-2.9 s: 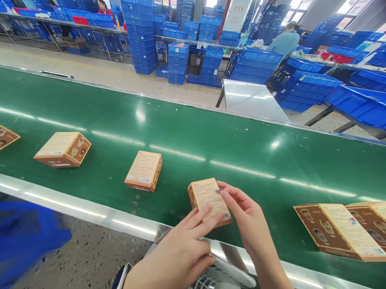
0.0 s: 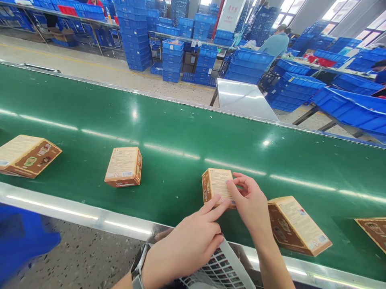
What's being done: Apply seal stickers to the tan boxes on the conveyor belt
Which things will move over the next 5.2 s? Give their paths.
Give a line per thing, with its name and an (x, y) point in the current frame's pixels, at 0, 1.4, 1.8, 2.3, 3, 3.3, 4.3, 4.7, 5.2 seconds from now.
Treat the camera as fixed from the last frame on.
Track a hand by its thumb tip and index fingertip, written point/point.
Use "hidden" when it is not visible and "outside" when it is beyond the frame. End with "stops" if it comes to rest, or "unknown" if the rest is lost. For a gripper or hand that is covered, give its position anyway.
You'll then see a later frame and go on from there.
sheet of seal stickers: (220, 269) (198, 258) (181, 260) (184, 262) (197, 264) (205, 264) (190, 268) (188, 271) (189, 271)
small holographic seal sticker: hidden (190, 226) (190, 178) (197, 175) (296, 196) (356, 209) stops
left hand: (220, 238)/(218, 251) (194, 229)/(187, 249) (178, 227)/(181, 240) (194, 225)/(195, 241) (209, 231)/(213, 245) (217, 234)/(217, 251) (186, 258)/(174, 260) (181, 258)/(160, 279) (185, 265)/(169, 268)
right hand: (227, 179)/(231, 185) (205, 225)/(199, 228) (202, 176)/(201, 182) (204, 171)/(204, 175) (220, 172)/(228, 172) (235, 172)/(237, 174) (205, 264)/(205, 251) (205, 250)/(211, 272) (208, 256)/(212, 269)

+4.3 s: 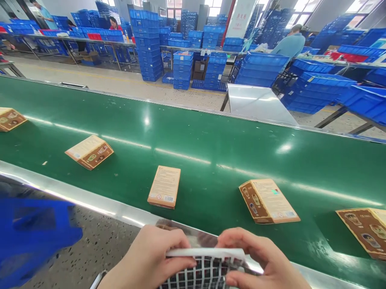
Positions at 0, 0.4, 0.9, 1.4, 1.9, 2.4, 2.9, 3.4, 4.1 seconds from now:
sheet of seal stickers: (204, 270) (201, 272) (203, 273) (204, 275) (206, 268) (209, 268) (239, 278) outside (214, 267)
small holographic seal sticker: hidden hidden hidden hidden hidden (257, 210) (265, 204) (283, 209) (313, 217)
left hand: (199, 259)/(187, 261) (194, 259)/(174, 276) (198, 267)/(183, 267) (197, 258)/(181, 272) (196, 245)/(198, 254) (198, 247)/(196, 256) (234, 268)/(230, 270) (251, 273)/(246, 277) (213, 240)/(211, 247)
right hand: (219, 267)/(219, 255) (219, 253)/(226, 277) (222, 260)/(227, 275) (220, 257)/(223, 276) (232, 253)/(224, 236) (263, 231)/(260, 236) (268, 203)/(262, 204) (276, 204)/(282, 208) (251, 241)/(239, 235)

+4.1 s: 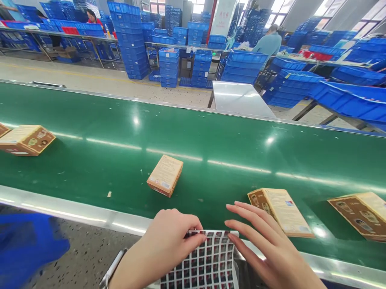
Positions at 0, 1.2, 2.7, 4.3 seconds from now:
sheet of seal stickers: (204, 261) (204, 258) (205, 269) (211, 265)
small holographic seal sticker: hidden (206, 180) (245, 187) (245, 187)
left hand: (203, 235)/(201, 242) (192, 241)/(194, 251) (205, 246)/(203, 258) (197, 237)/(196, 249)
right hand: (236, 231)/(226, 227) (208, 178)/(207, 179) (221, 246)/(212, 227) unknown

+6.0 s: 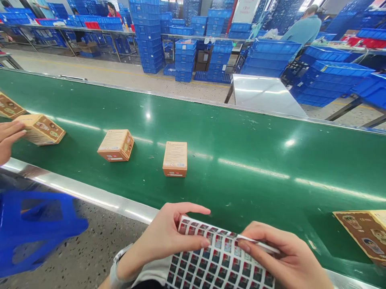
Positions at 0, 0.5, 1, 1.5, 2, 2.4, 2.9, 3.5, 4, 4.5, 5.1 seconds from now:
sheet of seal stickers: (220, 258) (214, 259) (206, 256) (204, 247) (216, 248) (224, 251) (241, 252) (219, 241) (207, 244) (221, 249) (238, 254)
small holographic seal sticker: hidden hidden hidden hidden (241, 164) (249, 166) (267, 170) (312, 179) stops
small holographic seal sticker: hidden hidden hidden hidden hidden hidden hidden hidden (227, 156) (235, 162) (256, 170)
left hand: (211, 244)/(211, 221) (208, 236)/(206, 235) (203, 226)/(207, 234) (201, 221)/(200, 239) (233, 228)/(242, 227) (246, 233)/(254, 232) (262, 237)/(269, 236) (225, 212)/(230, 220) (212, 213)/(220, 217) (229, 219)/(239, 226) (248, 225)/(257, 231)
right hand: (234, 236)/(239, 253) (227, 232)/(231, 250) (235, 229)/(228, 219) (255, 229)/(244, 228) (239, 161)/(237, 167) (247, 164)/(247, 170) (270, 162)/(280, 159) (249, 211)/(242, 208) (231, 163)/(230, 170) (234, 162)/(234, 169) (251, 164)/(259, 163)

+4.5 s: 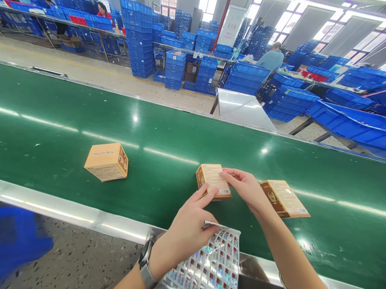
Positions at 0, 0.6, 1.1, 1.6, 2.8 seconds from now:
sheet of seal stickers: (206, 259) (222, 263) (163, 274) (151, 276) (212, 277)
tan printed box: (107, 161) (107, 161) (107, 161) (175, 195) (207, 206)
small holographic seal sticker: (220, 173) (238, 181) (257, 189) stops
left hand: (214, 227)/(223, 233) (232, 232)/(239, 238) outside outside (200, 268)/(206, 275)
right hand: (219, 171)/(218, 177) (233, 173)/(241, 171) (174, 177)/(174, 150) (175, 183)/(170, 175) (225, 210)/(226, 218)

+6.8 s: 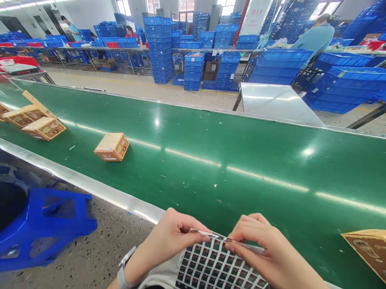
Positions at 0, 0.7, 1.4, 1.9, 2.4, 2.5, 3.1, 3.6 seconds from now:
sheet of seal stickers: (217, 263) (215, 266) (212, 265) (219, 268) (224, 270) (224, 270) (217, 262) (214, 263)
left hand: (207, 240)/(212, 242) (207, 239)/(211, 244) (214, 244)/(213, 247) (216, 241)/(225, 246) (218, 243)/(231, 255) (217, 241)/(230, 255) (210, 233)/(215, 244) (210, 234)/(215, 248)
right hand: (225, 240)/(231, 256) (221, 241)/(225, 252) (219, 238)/(225, 254) (223, 239)/(228, 252) (222, 242)/(230, 256) (223, 242)/(230, 255) (232, 234)/(226, 222) (232, 235)/(228, 241)

